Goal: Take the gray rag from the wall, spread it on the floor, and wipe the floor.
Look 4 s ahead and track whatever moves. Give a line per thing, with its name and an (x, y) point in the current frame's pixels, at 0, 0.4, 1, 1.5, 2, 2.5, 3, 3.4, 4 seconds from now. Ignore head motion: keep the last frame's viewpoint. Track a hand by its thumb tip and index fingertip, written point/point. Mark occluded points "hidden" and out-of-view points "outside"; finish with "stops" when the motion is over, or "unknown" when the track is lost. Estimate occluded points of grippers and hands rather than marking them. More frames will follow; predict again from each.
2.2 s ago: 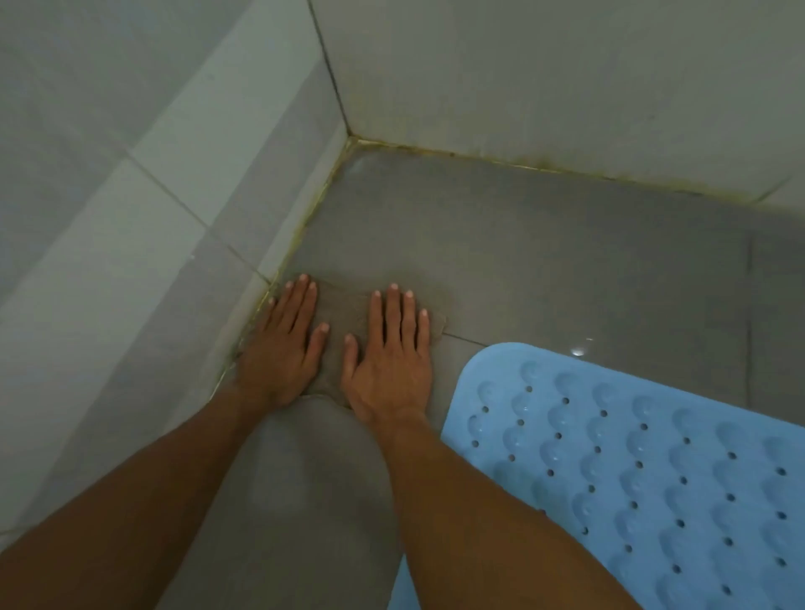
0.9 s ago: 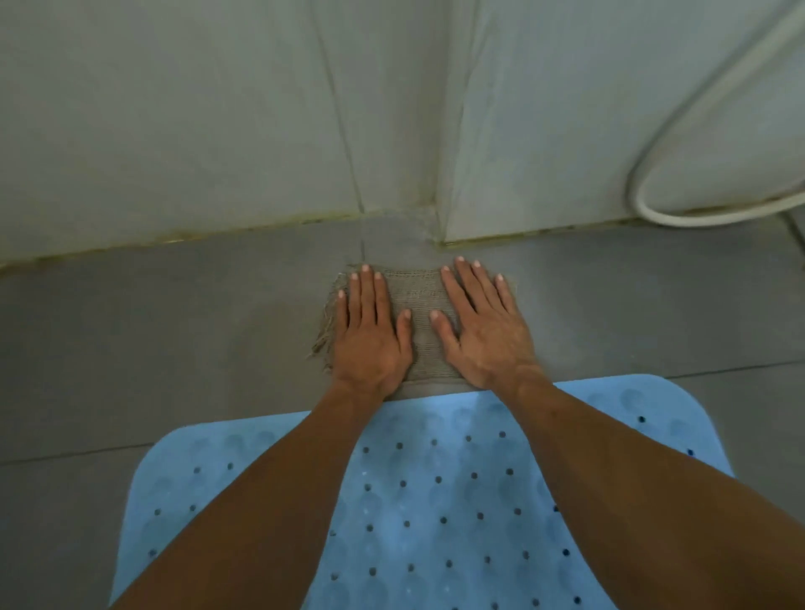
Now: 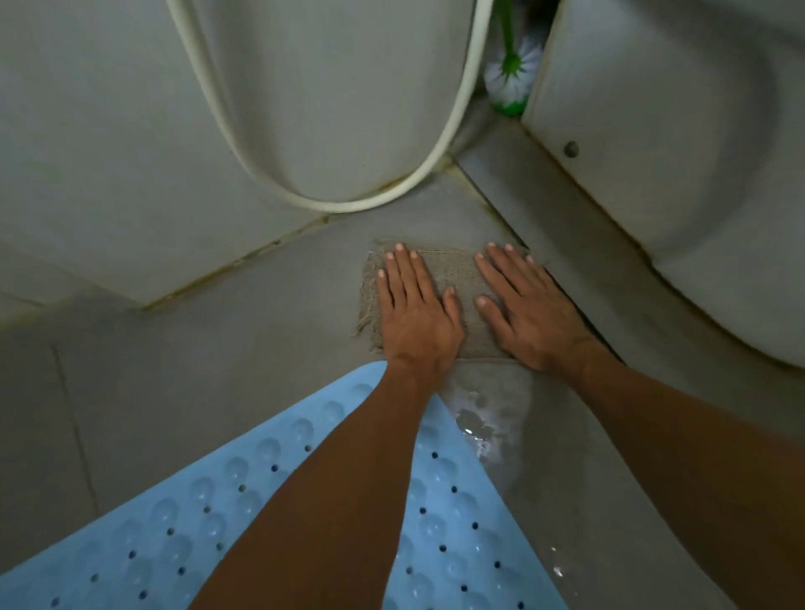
gray rag: (460, 299) (511, 361) (627, 531) (633, 535) outside outside outside outside outside
left hand: (444, 288)/(408, 255) (496, 348)/(455, 310) (613, 522)/(562, 467) (620, 526)/(570, 466) outside/(662, 573) outside outside outside outside
right hand: (484, 299)/(486, 255) (538, 365)/(538, 316) (662, 537)/(660, 471) (668, 545)/(665, 475) outside/(758, 606) outside outside outside outside

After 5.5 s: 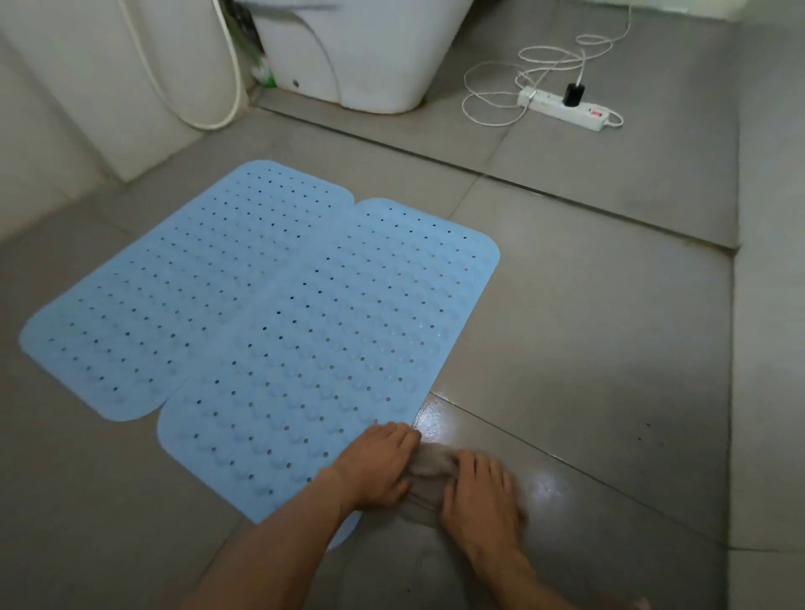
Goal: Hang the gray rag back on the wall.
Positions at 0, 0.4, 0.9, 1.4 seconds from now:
gray rag: (430, 482) (349, 403) (369, 222) outside
left hand: (405, 484)/(406, 450) (329, 390)/(325, 381) (367, 222)/(364, 224) outside
right hand: (447, 495)/(453, 484) (370, 363)/(377, 345) (432, 194)/(439, 186) outside

